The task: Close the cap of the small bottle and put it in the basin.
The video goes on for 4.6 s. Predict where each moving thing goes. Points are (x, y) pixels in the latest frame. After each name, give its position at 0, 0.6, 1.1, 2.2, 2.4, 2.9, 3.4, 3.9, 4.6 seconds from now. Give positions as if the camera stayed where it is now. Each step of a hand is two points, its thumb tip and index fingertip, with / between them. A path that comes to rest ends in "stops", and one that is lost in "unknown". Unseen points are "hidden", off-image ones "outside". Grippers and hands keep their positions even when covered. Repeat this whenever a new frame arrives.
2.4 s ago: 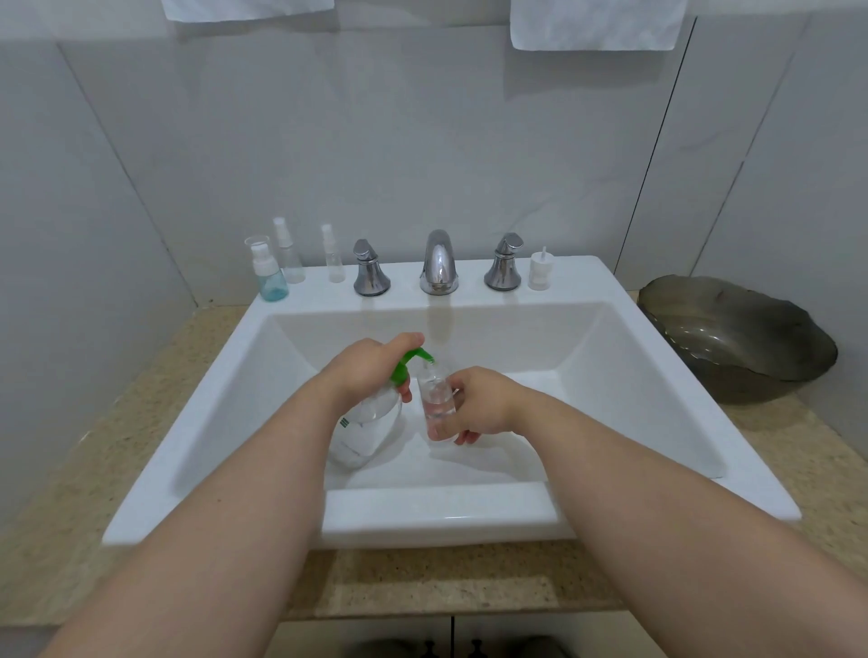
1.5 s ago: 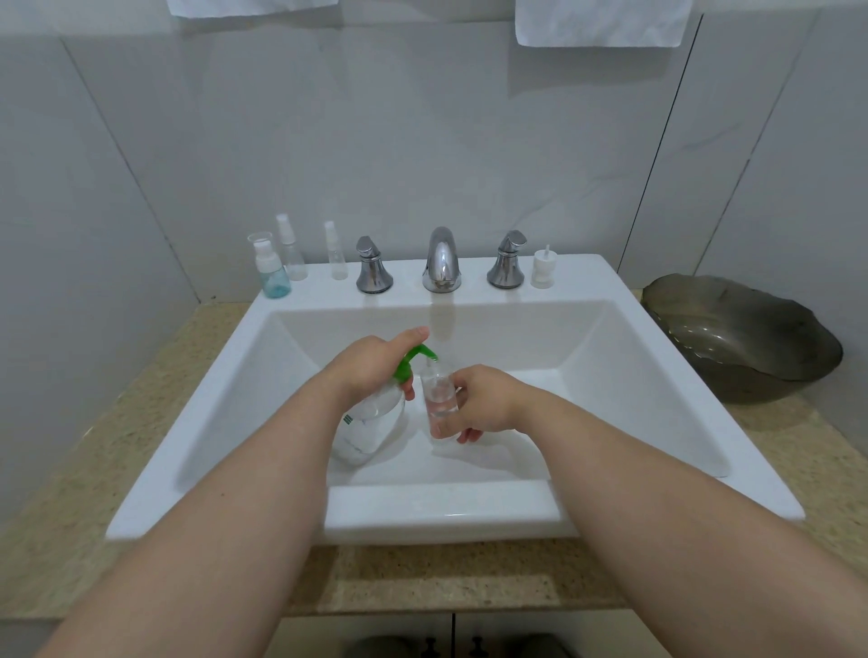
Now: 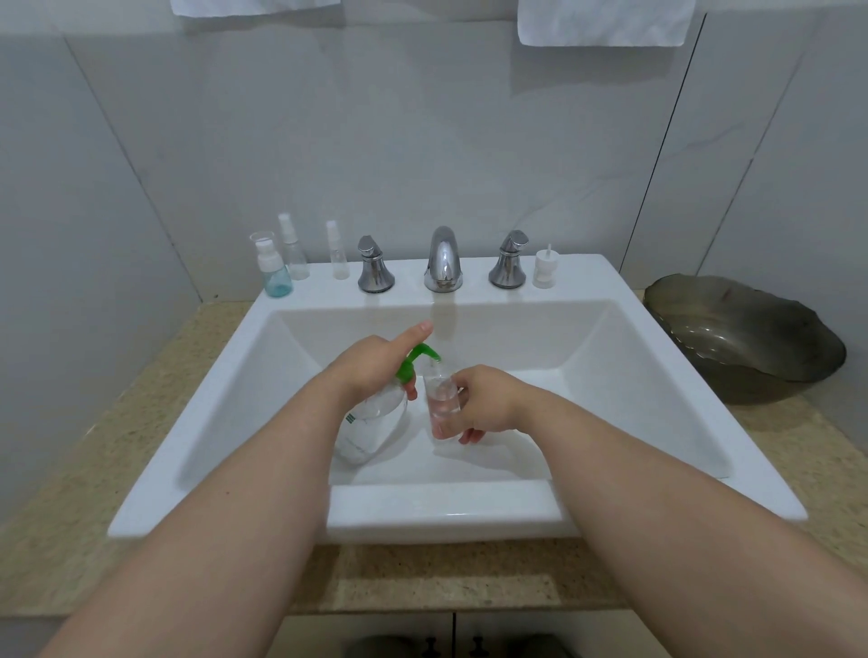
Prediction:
left hand: (426, 322)/(413, 390) (425, 333)/(412, 390) (421, 343)/(411, 390) (422, 344)/(414, 391) (427, 337)/(414, 391) (428, 337)/(414, 392) (423, 344)/(414, 391) (428, 324)/(413, 390) (422, 340)/(412, 391)

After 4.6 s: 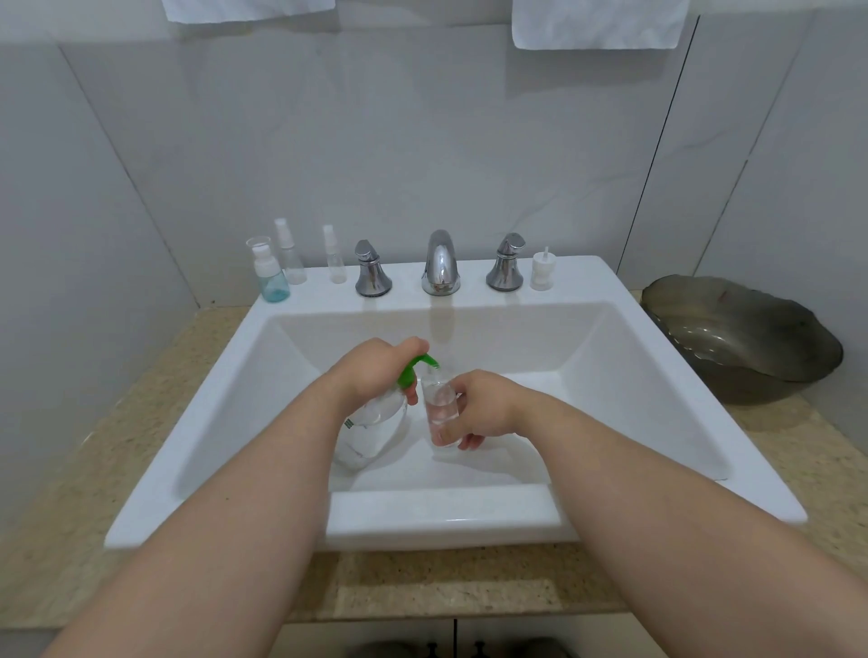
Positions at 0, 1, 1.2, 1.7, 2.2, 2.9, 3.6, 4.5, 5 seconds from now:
left hand: (420, 344)/(410, 395) (426, 336)/(412, 395) (423, 343)/(412, 394) (425, 324)/(413, 394) (426, 340)/(411, 395) (426, 331)/(413, 393) (420, 346)/(410, 394) (428, 337)/(413, 394) (422, 346)/(412, 394)

